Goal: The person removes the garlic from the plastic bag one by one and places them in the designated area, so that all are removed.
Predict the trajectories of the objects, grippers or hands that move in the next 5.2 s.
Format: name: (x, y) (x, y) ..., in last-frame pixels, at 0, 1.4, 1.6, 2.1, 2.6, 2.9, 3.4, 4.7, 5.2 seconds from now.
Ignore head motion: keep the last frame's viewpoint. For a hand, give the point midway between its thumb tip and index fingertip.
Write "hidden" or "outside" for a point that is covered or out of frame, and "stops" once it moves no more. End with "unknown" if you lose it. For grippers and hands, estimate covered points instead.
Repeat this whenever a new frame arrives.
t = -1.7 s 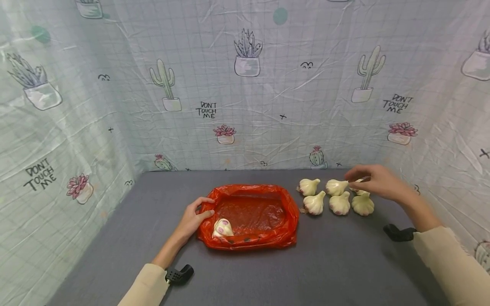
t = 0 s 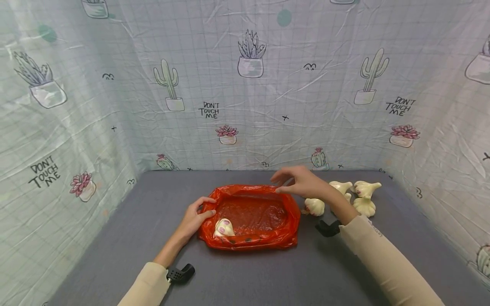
white garlic bulb with purple streaks: (224, 228) (224, 228) (224, 228) (223, 228) (224, 227) (224, 226) (224, 227) (248, 202) (266, 194)
right hand: (272, 188) (227, 219) (223, 223) (220, 229) (220, 228) (220, 227) (220, 229) (244, 201) (262, 193)

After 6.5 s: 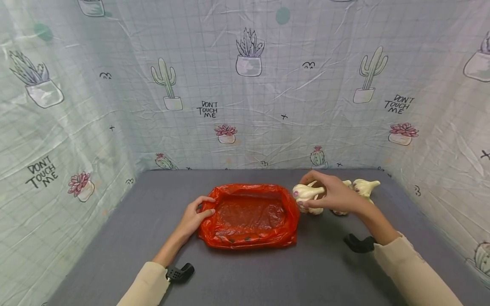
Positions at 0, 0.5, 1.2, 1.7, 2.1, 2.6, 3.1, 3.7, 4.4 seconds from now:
white garlic bulb with purple streaks: (305, 196) (312, 200) (318, 209) (320, 217) (321, 221) (321, 223) (321, 225) stops
right hand: (300, 196) (308, 201) (314, 211) (316, 219) (316, 224) stops

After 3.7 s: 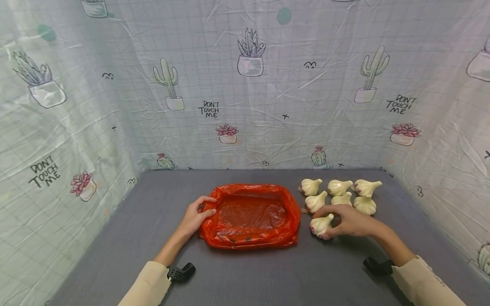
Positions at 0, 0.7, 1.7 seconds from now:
right hand: (318, 228) (318, 228) (327, 216)

